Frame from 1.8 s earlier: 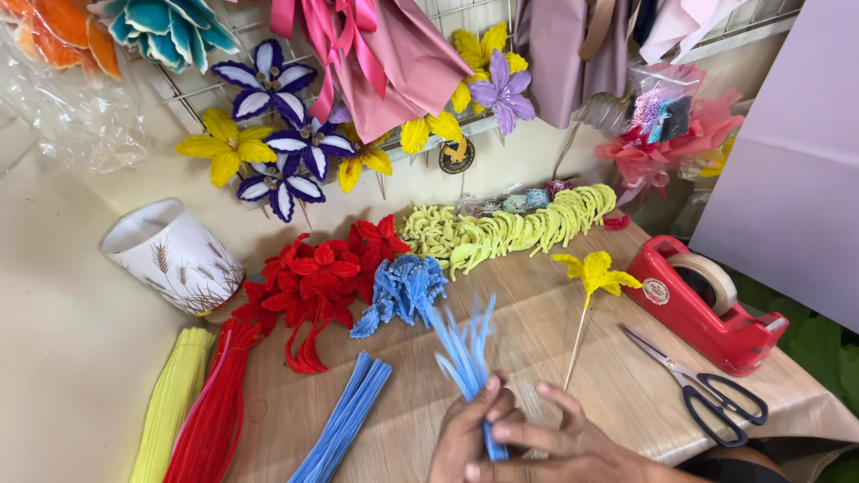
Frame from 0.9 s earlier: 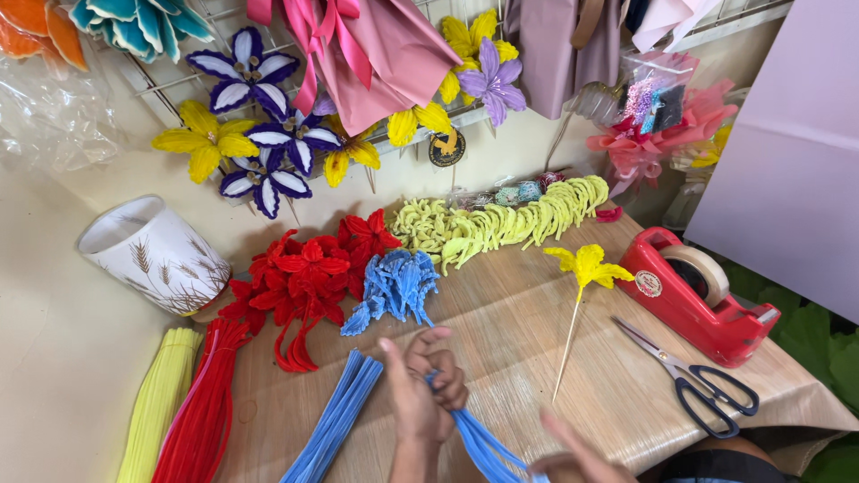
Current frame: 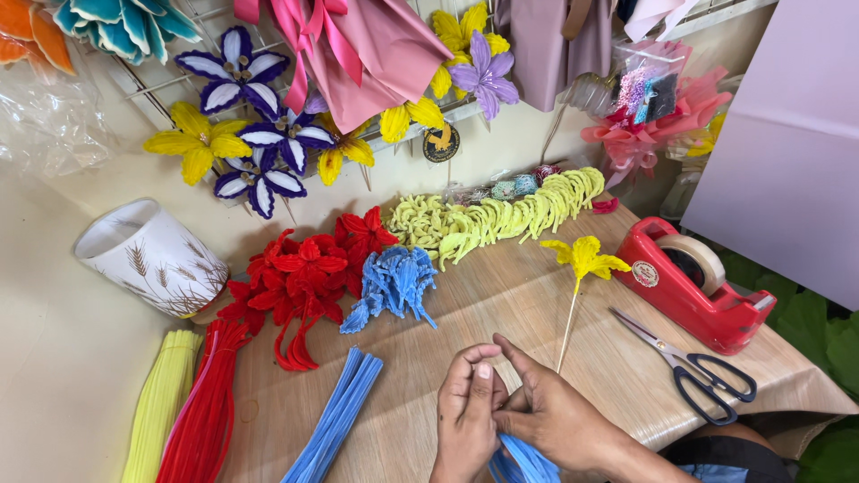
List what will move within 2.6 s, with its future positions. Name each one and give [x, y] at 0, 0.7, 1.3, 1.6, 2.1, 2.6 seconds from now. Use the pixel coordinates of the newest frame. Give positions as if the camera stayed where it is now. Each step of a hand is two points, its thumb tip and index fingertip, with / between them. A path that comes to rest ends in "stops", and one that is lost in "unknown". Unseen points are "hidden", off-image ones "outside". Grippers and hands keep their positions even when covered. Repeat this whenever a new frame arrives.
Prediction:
bunch of blue pipe cleaners: [515, 456] [461, 410] [468, 424] [500, 434] [522, 427] [511, 457]
left hand: [484, 366]/[497, 352] [393, 342]/[403, 343] [398, 343]/[413, 341] [451, 375]/[466, 354] [483, 444]/[505, 411] [549, 441]/[497, 366]
right hand: [486, 420]/[495, 336] [488, 456]/[501, 452] outside/[510, 391] [491, 444]/[498, 446] [494, 398]/[526, 413] [510, 402]/[527, 402]

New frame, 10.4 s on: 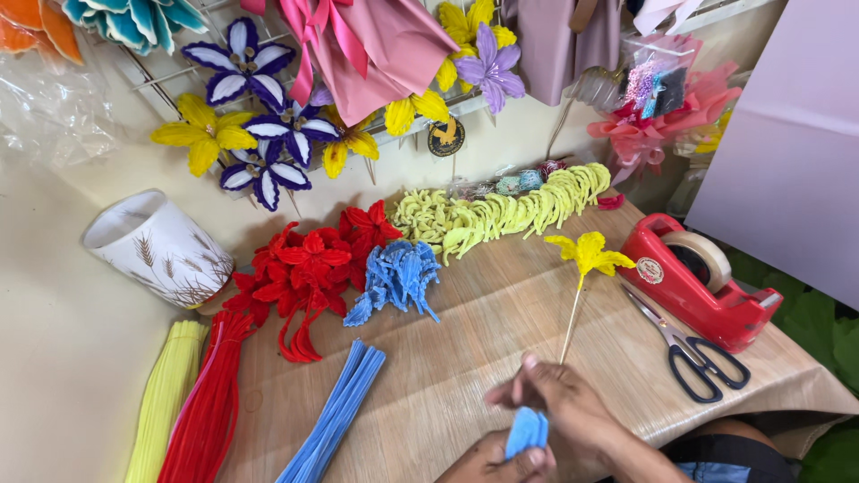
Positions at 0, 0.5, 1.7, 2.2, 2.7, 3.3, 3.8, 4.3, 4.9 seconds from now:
bunch of blue pipe cleaners: [525, 443] [411, 375] stops
yellow flower on a wooden stick: [587, 260] [581, 230] stops
short blue pipe cleaner: hidden hidden [440, 356] [511, 386] [502, 370] [519, 378] [532, 385] [499, 392] [507, 402]
left hand: [536, 441]/[543, 454] [444, 362]/[399, 333] [424, 391]/[425, 383] [448, 393]/[450, 392] [484, 410]/[491, 423] [498, 416]/[501, 428] [499, 412]/[504, 423] [494, 396]/[500, 387] [486, 391]/[486, 388]
right hand: [525, 359]/[523, 396] [585, 309]/[591, 317] [445, 379]/[439, 373] [501, 350]/[493, 369] [518, 341]/[511, 334] [538, 341]/[530, 346] [542, 347]/[525, 324] [505, 397]/[488, 387] [510, 393]/[492, 391]

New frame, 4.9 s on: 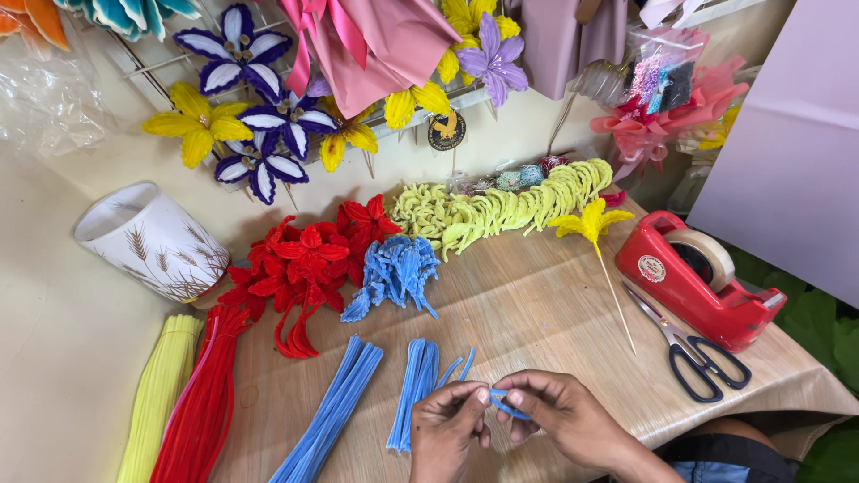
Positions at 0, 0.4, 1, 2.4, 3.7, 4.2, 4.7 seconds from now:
short blue pipe cleaner: [509, 404] [498, 395] [495, 389] [543, 280] stops
short blue pipe cleaner: [466, 368] [466, 368] [466, 368] [466, 368] [528, 370] [490, 392] [500, 411]
left hand: [486, 392]/[487, 388] [470, 385]/[470, 386] [462, 385]/[459, 384] [435, 413]/[441, 413] [488, 399]/[497, 394] [483, 396]/[492, 385] [489, 399]/[493, 395]
right hand: [511, 395]/[493, 392] [501, 414]/[495, 375] [517, 406]/[510, 380] [547, 295]/[558, 274] [542, 340]/[527, 343] [500, 399]/[495, 406] [496, 403]/[495, 407]

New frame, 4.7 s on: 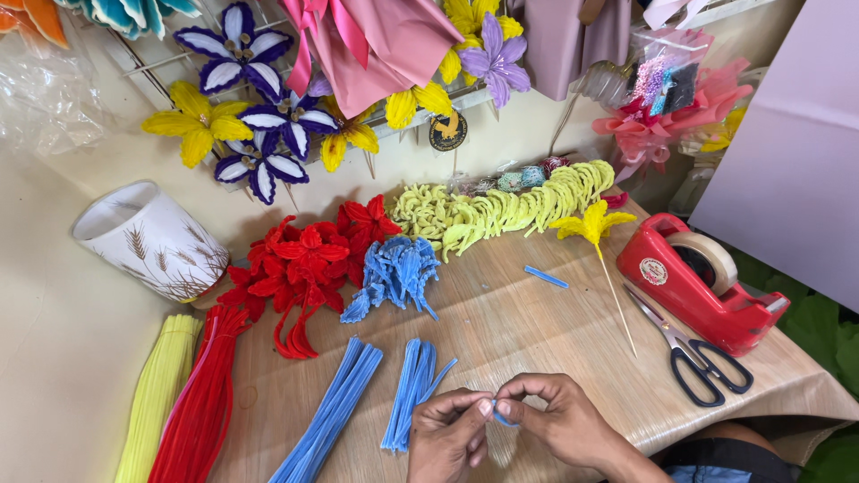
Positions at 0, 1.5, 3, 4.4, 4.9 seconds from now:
short blue pipe cleaner: [499, 413] [482, 389] [548, 266] stops
short blue pipe cleaner: [431, 388] [431, 388] [497, 390] [483, 397] [469, 394]
left hand: [488, 400]/[492, 397] [458, 383]/[458, 381] [454, 390]/[456, 388] [452, 385]/[456, 380] [445, 389]/[448, 386]
right hand: [496, 404]/[495, 409] [509, 403]/[508, 400] [508, 353]/[510, 351] [477, 417]/[476, 378] [485, 406]/[482, 385]

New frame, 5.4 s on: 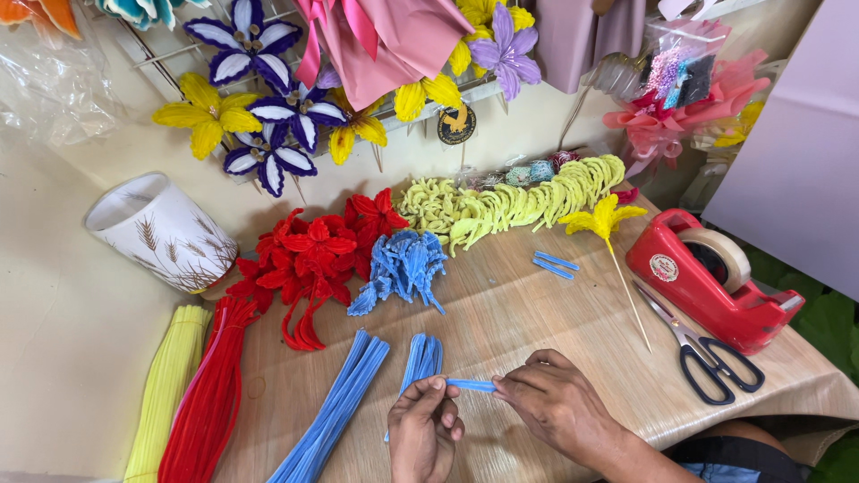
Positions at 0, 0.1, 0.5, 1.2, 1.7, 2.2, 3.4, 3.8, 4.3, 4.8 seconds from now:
short blue pipe cleaner: [471, 385] [471, 385] [520, 310] [553, 275] stops
short blue pipe cleaner: hidden hidden hidden hidden [454, 367] [473, 369] [507, 381] [511, 367] [520, 377] [515, 400]
left hand: [442, 383]/[441, 383] [442, 383]/[442, 384] [432, 386]/[417, 380] [412, 393]/[406, 397] [442, 387]/[434, 386] [451, 400]/[449, 401] [481, 420]/[484, 422] [488, 409]/[492, 416] [498, 409]/[503, 409] [475, 397]/[478, 391]
right hand: [498, 390]/[496, 384] [499, 391]/[497, 389] [548, 327]/[543, 326] [504, 336]/[500, 328] [449, 365]/[444, 371] [500, 331]/[488, 331] [532, 339]/[516, 344] [532, 345]/[512, 333] [533, 359]/[513, 350] [528, 371]/[516, 370]

